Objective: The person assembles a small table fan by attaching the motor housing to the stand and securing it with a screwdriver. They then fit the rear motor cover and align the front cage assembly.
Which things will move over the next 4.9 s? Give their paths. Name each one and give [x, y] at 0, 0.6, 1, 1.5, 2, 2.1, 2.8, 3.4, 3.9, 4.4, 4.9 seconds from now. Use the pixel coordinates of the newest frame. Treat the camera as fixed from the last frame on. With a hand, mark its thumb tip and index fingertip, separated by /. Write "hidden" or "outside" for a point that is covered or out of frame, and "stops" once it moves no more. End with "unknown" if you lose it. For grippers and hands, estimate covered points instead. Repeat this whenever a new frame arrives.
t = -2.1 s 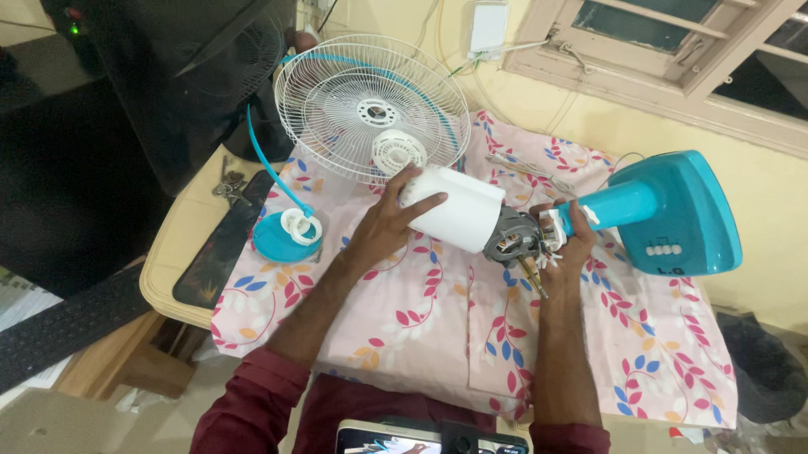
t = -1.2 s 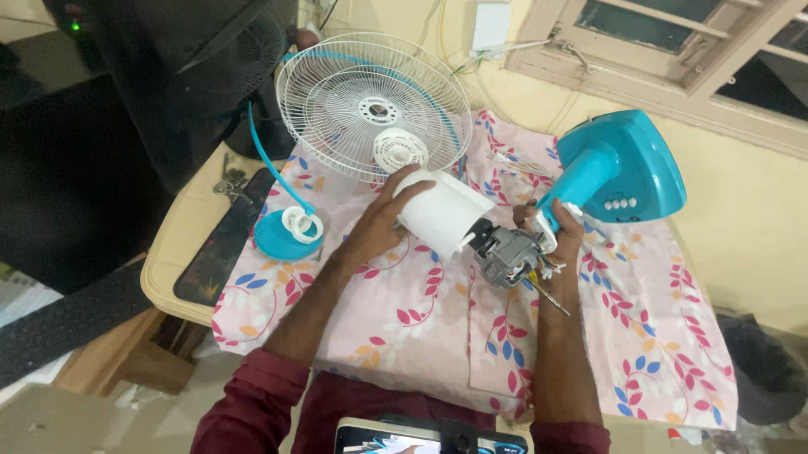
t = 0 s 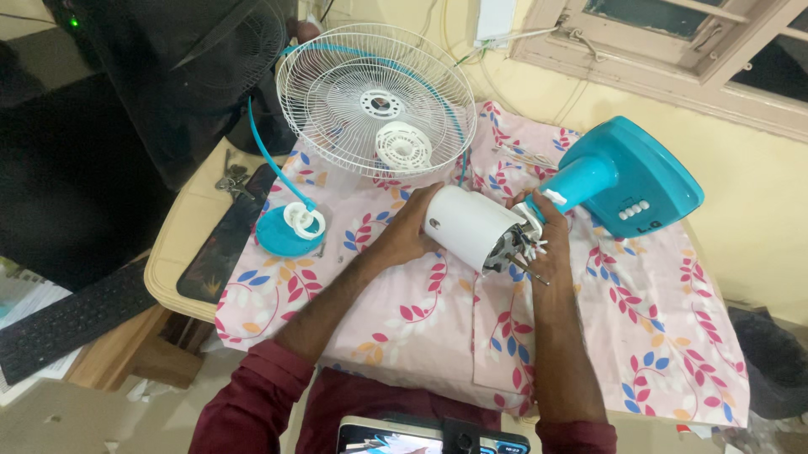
white cylindrical motor housing: [471, 227] [471, 231] [464, 233] [463, 234] [463, 232] [464, 229] [457, 216] [461, 224] [459, 226] [459, 214] [452, 213]
teal fan stand with motor: [598, 177] [599, 191] [579, 172] [577, 174] [586, 175] [586, 176] [595, 190] [598, 193] [611, 192] [609, 194] [602, 198]
left hand: [444, 251]/[441, 184] [444, 257]/[444, 186] [440, 253]/[444, 188] [437, 256]/[441, 190] [439, 257]/[442, 186] [439, 256]/[441, 183] [434, 243]/[432, 168] [436, 251]/[439, 173] [435, 256]/[442, 185] [441, 239]/[435, 166] [439, 236]/[438, 175]
right hand: [536, 190]/[528, 194] [532, 195]/[528, 196] [533, 216]/[538, 222] [521, 215]/[528, 177] [530, 208]/[527, 182] [526, 204]/[529, 181] [516, 201]/[533, 183] [508, 200]/[531, 185] [531, 206]/[540, 182] [521, 200]/[533, 176] [500, 191]/[514, 176]

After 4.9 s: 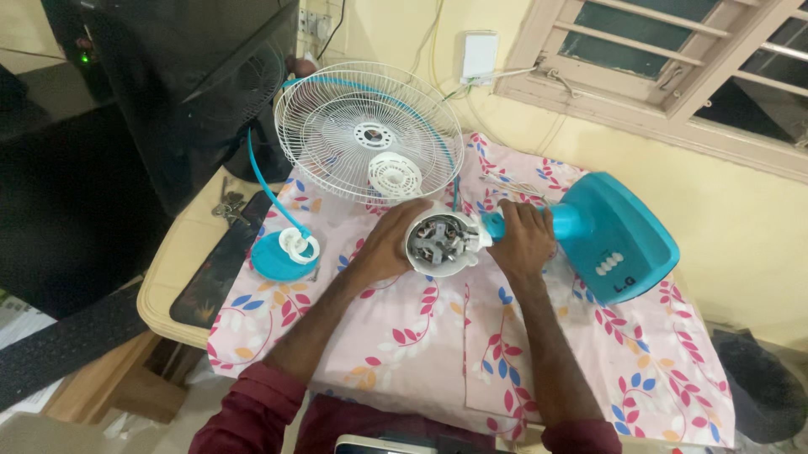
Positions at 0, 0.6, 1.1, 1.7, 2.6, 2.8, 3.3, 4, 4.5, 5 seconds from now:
left hand: [431, 263]/[429, 205] [431, 259]/[430, 210] [434, 257]/[434, 213] [435, 246]/[440, 206] [428, 247]/[440, 206] [426, 242]/[442, 207] [425, 245]/[441, 206] stops
right hand: [487, 220]/[500, 205] [482, 227]/[493, 200] [484, 225]/[499, 205] [488, 221]/[504, 203] [511, 221]/[517, 210] [579, 300]/[573, 305] outside [402, 201]/[410, 192] [399, 212]/[401, 183] [403, 207]/[410, 180]

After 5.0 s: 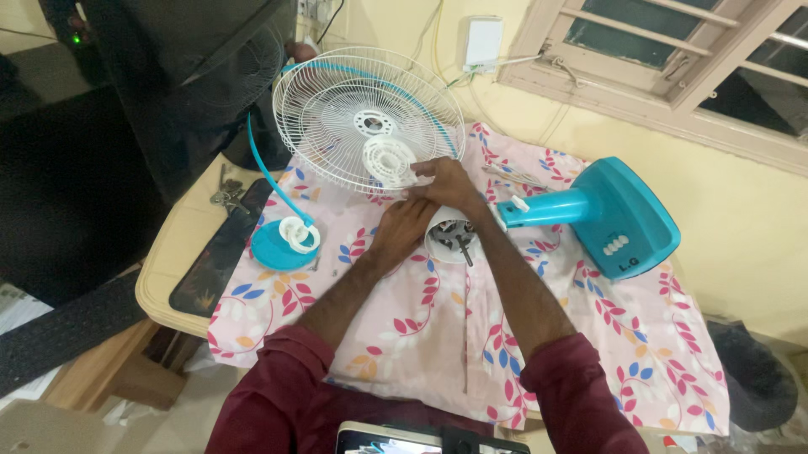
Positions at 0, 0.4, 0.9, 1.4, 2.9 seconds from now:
white cylindrical motor housing: [452, 233] [452, 233] [454, 225] [473, 232] [487, 227]
teal fan stand with motor: [585, 207] [585, 207] [585, 207] [585, 207] [601, 205]
round white vented motor cover: [389, 161] [395, 148] [522, 177] [552, 213] [564, 208]
left hand: [423, 233]/[438, 202] [426, 234]/[439, 201] [439, 249]/[443, 191] [447, 280]/[469, 215] [474, 253]/[461, 193]
right hand: [408, 195]/[415, 167] [406, 189]/[420, 148] [532, 209]/[527, 209] [554, 229]/[542, 221] [567, 222]/[560, 210]

